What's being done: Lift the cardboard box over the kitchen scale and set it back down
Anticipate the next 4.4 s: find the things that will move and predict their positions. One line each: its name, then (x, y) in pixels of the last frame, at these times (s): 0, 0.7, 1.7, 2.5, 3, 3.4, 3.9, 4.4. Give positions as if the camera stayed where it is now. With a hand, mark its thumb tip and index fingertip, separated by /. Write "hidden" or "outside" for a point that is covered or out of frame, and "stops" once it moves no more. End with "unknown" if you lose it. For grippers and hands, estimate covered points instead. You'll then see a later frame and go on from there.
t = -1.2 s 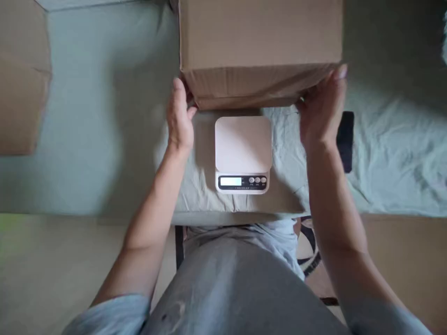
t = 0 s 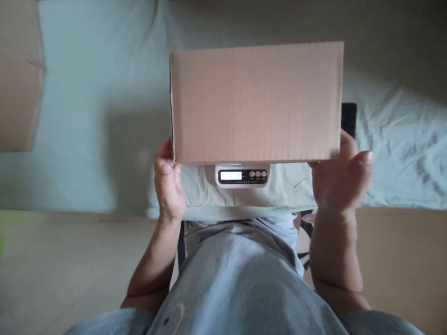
closed brown cardboard box: (256, 104) (256, 103) (248, 41) (252, 25) (259, 89) (257, 101) stops
right hand: (370, 150)/(329, 127) (360, 154)/(325, 133) (321, 71)/(292, 73) (346, 51)/(305, 55) (367, 153)/(332, 122) (352, 160)/(322, 135) (365, 160)/(332, 133) (369, 160)/(336, 131)

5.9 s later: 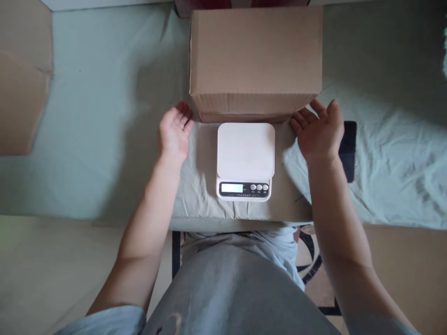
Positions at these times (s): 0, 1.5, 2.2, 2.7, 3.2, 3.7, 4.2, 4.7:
closed brown cardboard box: (256, 61) (260, 118) (260, 116) (290, 43) (261, 61) (266, 48) (282, 99) (261, 124)
left hand: (169, 100)/(181, 102) (160, 171)/(184, 162) (183, 180)/(188, 168) unknown
right hand: (340, 99)/(309, 99) (373, 162)/(330, 143) (350, 172)/(324, 153) (402, 80)/(345, 80) (351, 89)/(315, 84) (352, 73)/(309, 72) (372, 160)/(337, 148) (355, 176)/(321, 155)

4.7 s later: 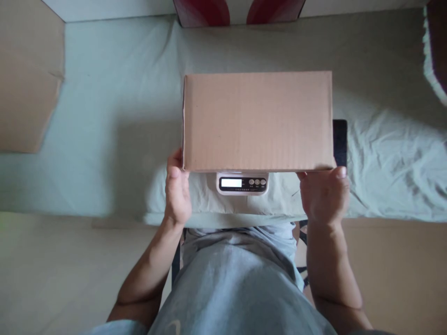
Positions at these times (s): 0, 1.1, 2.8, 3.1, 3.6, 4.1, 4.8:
closed brown cardboard box: (258, 121) (283, 62) (254, 70) (256, 55) (260, 104) (255, 117) (255, 118)
left hand: (172, 167)/(188, 146) (177, 139)/(182, 104) (207, 125)/(195, 97) (207, 106)/(199, 81) (207, 167)/(198, 139) unknown
right hand: (343, 166)/(313, 148) (395, 130)/(356, 102) (310, 105)/(299, 90) (350, 56)/(300, 55) (358, 148)/(307, 127) (350, 161)/(311, 130) (365, 164)/(330, 139)

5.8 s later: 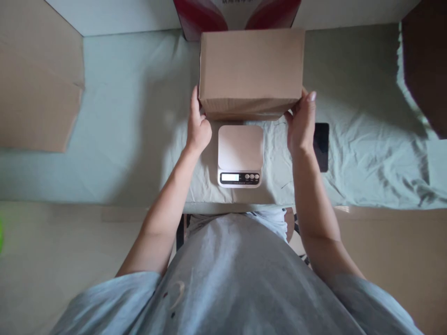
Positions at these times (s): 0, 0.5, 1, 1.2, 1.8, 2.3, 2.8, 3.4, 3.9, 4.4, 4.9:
closed brown cardboard box: (251, 73) (248, 80) (247, 76) (257, 74) (250, 124) (251, 124) (251, 124) (260, 65) (247, 80) stops
left hand: (210, 111)/(199, 85) (204, 122)/(191, 103) (211, 115)/(205, 90) (209, 134)/(203, 101) (209, 177)/(202, 145) (201, 174)/(182, 145) (202, 173)/(183, 145) (207, 123)/(194, 74) (209, 120)/(197, 90) (202, 154)/(205, 132) (205, 150)/(207, 137)
right hand: (316, 95)/(290, 82) (308, 109)/(287, 104) (308, 92)/(281, 90) (331, 108)/(304, 98) (315, 159)/(298, 143) (325, 160)/(307, 144) (319, 164)/(304, 144) (330, 101)/(317, 77) (297, 102)/(292, 85) (275, 152)/(276, 136) (274, 150)/(278, 134)

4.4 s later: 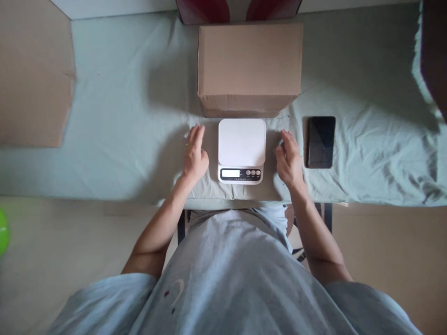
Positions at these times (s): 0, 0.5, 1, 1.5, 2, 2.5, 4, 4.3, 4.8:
closed brown cardboard box: (250, 69) (250, 69) (252, 61) (257, 100) (257, 113) (256, 112) (251, 67) stops
left hand: (202, 149)/(204, 126) (205, 145)/(207, 131) (186, 65)/(197, 54) (188, 127)/(194, 101) (186, 140)/(194, 116) (187, 141)/(194, 130) (193, 90)/(197, 78) (183, 99)/(191, 92) (186, 88)/(198, 85)
right hand: (278, 147)/(279, 131) (277, 145)/(281, 129) (322, 66)/(294, 58) (323, 125)/(307, 104) (327, 139)/(305, 119) (311, 144)/(298, 137) (309, 84)/(291, 84) (315, 92)/(293, 93) (309, 87)/(289, 86)

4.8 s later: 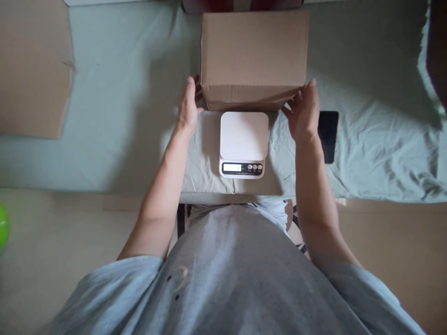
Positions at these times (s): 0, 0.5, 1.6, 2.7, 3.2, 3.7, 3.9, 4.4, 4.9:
closed brown cardboard box: (254, 59) (269, 73) (259, 111) (258, 49) (253, 57) (250, 56) (260, 38) (260, 102) (258, 106)
left hand: (187, 80)/(199, 77) (191, 118)/(196, 100) (193, 148)/(199, 139) (203, 80)/(201, 69) (199, 97)/(198, 92) (185, 72)/(197, 69) (184, 68)/(192, 61) (192, 137)/(194, 119) (180, 139)/(194, 121)
right hand: (313, 79)/(292, 79) (342, 118)/(317, 114) (312, 148)/(298, 143) (325, 72)/(301, 68) (319, 91)/(294, 89) (316, 67)/(288, 71) (331, 64)/(310, 68) (323, 140)/(306, 128) (329, 139)/(301, 130)

